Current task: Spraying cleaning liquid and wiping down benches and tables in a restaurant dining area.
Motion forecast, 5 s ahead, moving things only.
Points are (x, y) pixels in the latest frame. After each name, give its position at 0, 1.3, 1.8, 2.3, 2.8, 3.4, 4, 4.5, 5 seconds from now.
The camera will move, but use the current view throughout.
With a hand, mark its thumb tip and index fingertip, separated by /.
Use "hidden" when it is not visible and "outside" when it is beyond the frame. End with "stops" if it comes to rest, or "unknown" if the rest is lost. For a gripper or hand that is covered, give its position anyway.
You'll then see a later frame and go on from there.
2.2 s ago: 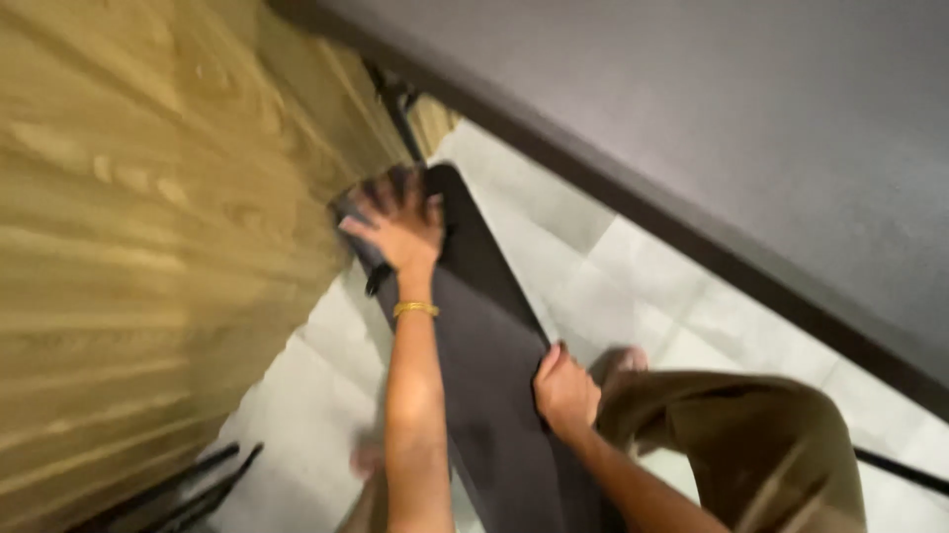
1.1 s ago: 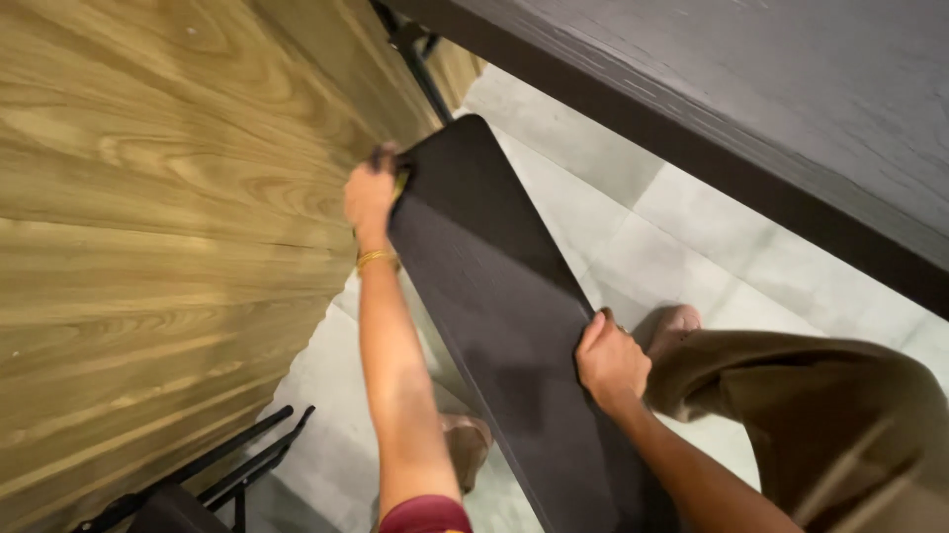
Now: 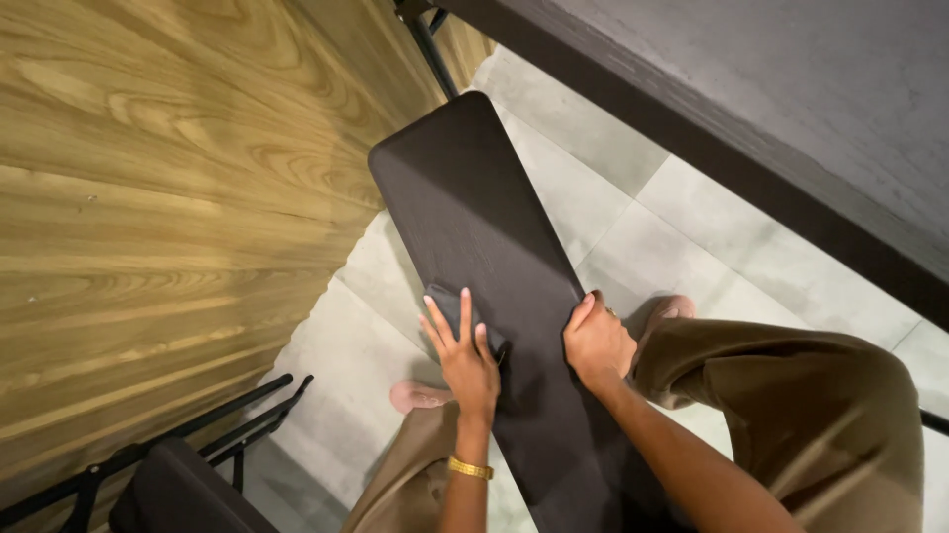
dark gray cleaning cloth: (463, 326) (554, 257) (460, 149) (520, 332) (613, 441) (546, 399) (594, 469) (536, 363) (522, 339)
left hand: (474, 325)/(458, 291) (616, 273)/(593, 272) (520, 161)/(496, 118) (560, 320)/(556, 279) (551, 432)/(568, 388) (495, 483)/(484, 464) (494, 462)/(503, 462) (497, 459)/(504, 462) (498, 471)/(501, 465)
right hand: (587, 300)/(586, 313) (584, 308)/(586, 326) (581, 307)/(580, 317) (606, 305)/(602, 295) (653, 513)/(652, 467) (524, 417)/(540, 358) (575, 486)/(598, 429) (527, 372)/(558, 322) (509, 356)/(511, 306)

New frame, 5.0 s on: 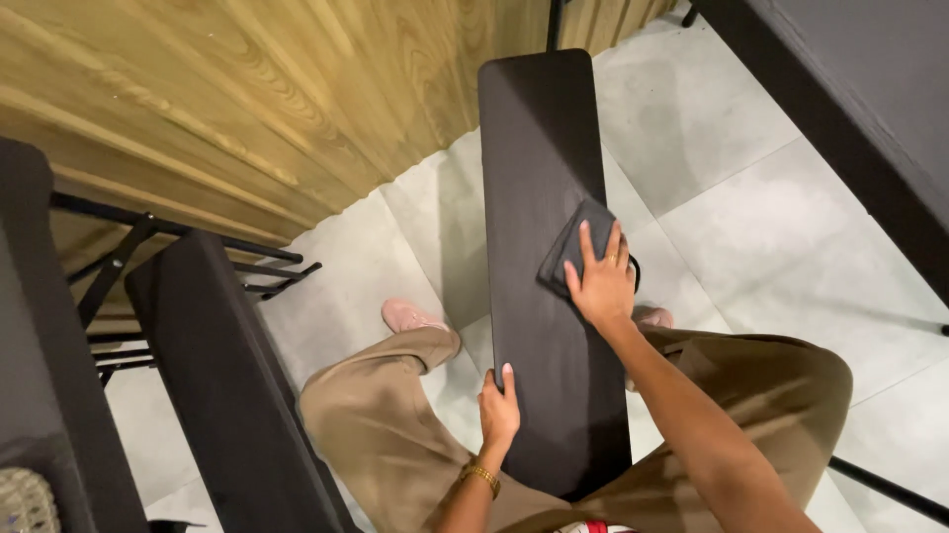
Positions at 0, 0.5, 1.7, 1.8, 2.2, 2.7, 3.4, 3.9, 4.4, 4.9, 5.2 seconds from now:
dark gray cleaning cloth: (584, 253) (601, 368) (578, 417) (550, 428) (559, 411) (585, 252) (565, 297) (560, 357) (529, 241) (520, 237) (523, 317)
left hand: (505, 366)/(501, 371) (504, 354)/(500, 360) (498, 355)/(508, 363) (497, 354)/(507, 365) (487, 358)/(500, 355) (504, 344)/(510, 351) (499, 354)/(500, 355) (470, 362)/(503, 349) (498, 352)/(514, 358) (496, 356)/(511, 365) (473, 347)/(475, 342)
right hand: (567, 263)/(588, 224) (598, 376)/(634, 344) (559, 463)/(548, 416) (534, 476)/(510, 438) (533, 444)/(520, 404) (553, 275)/(564, 231) (537, 321)/(527, 284) (531, 388)/(519, 348) (497, 268)/(491, 238) (490, 269)/(490, 248) (492, 349)/(494, 331)

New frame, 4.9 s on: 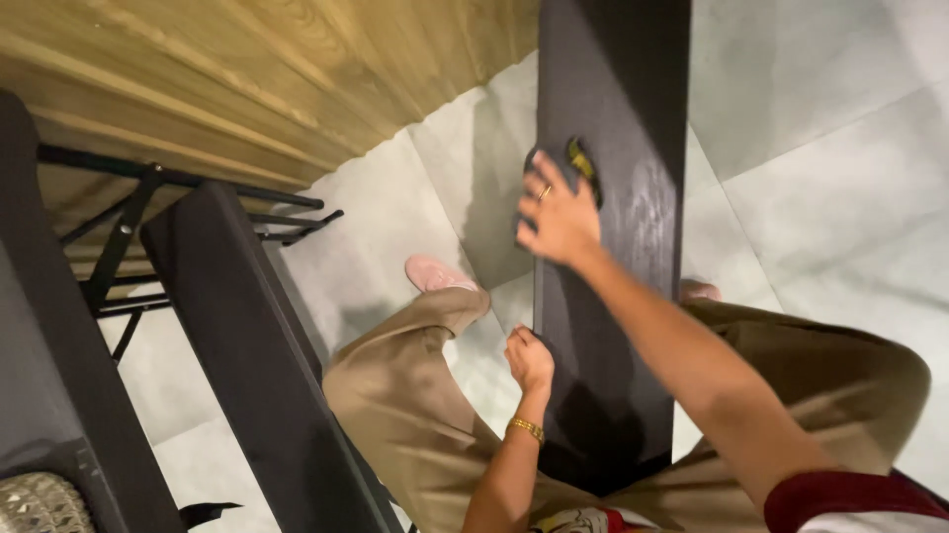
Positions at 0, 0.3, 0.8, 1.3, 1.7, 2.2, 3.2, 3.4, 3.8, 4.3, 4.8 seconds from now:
dark gray cleaning cloth: (556, 192) (553, 287) (616, 359) (617, 337) (602, 302) (602, 239) (600, 92) (599, 74) (602, 65) (596, 104) (599, 286)
left hand: (515, 324)/(530, 333) (492, 315)/(493, 309) (513, 319)/(517, 315) (591, 289)/(583, 256) (631, 306)/(633, 250) (629, 239)/(633, 181) (625, 86)/(629, 35) (625, 71)/(628, 19) (626, 60)/(630, 9) (624, 111)/(636, 59) (624, 287)/(638, 236)
right hand: (518, 229)/(519, 204) (515, 322)/(518, 301) (567, 388)/(576, 340) (558, 369)/(574, 324) (562, 333)/(584, 292) (567, 264)/(586, 227) (560, 123)/(579, 91) (557, 110)/(573, 80) (556, 104)/(567, 76) (558, 147)/(570, 115) (557, 306)/(570, 261)

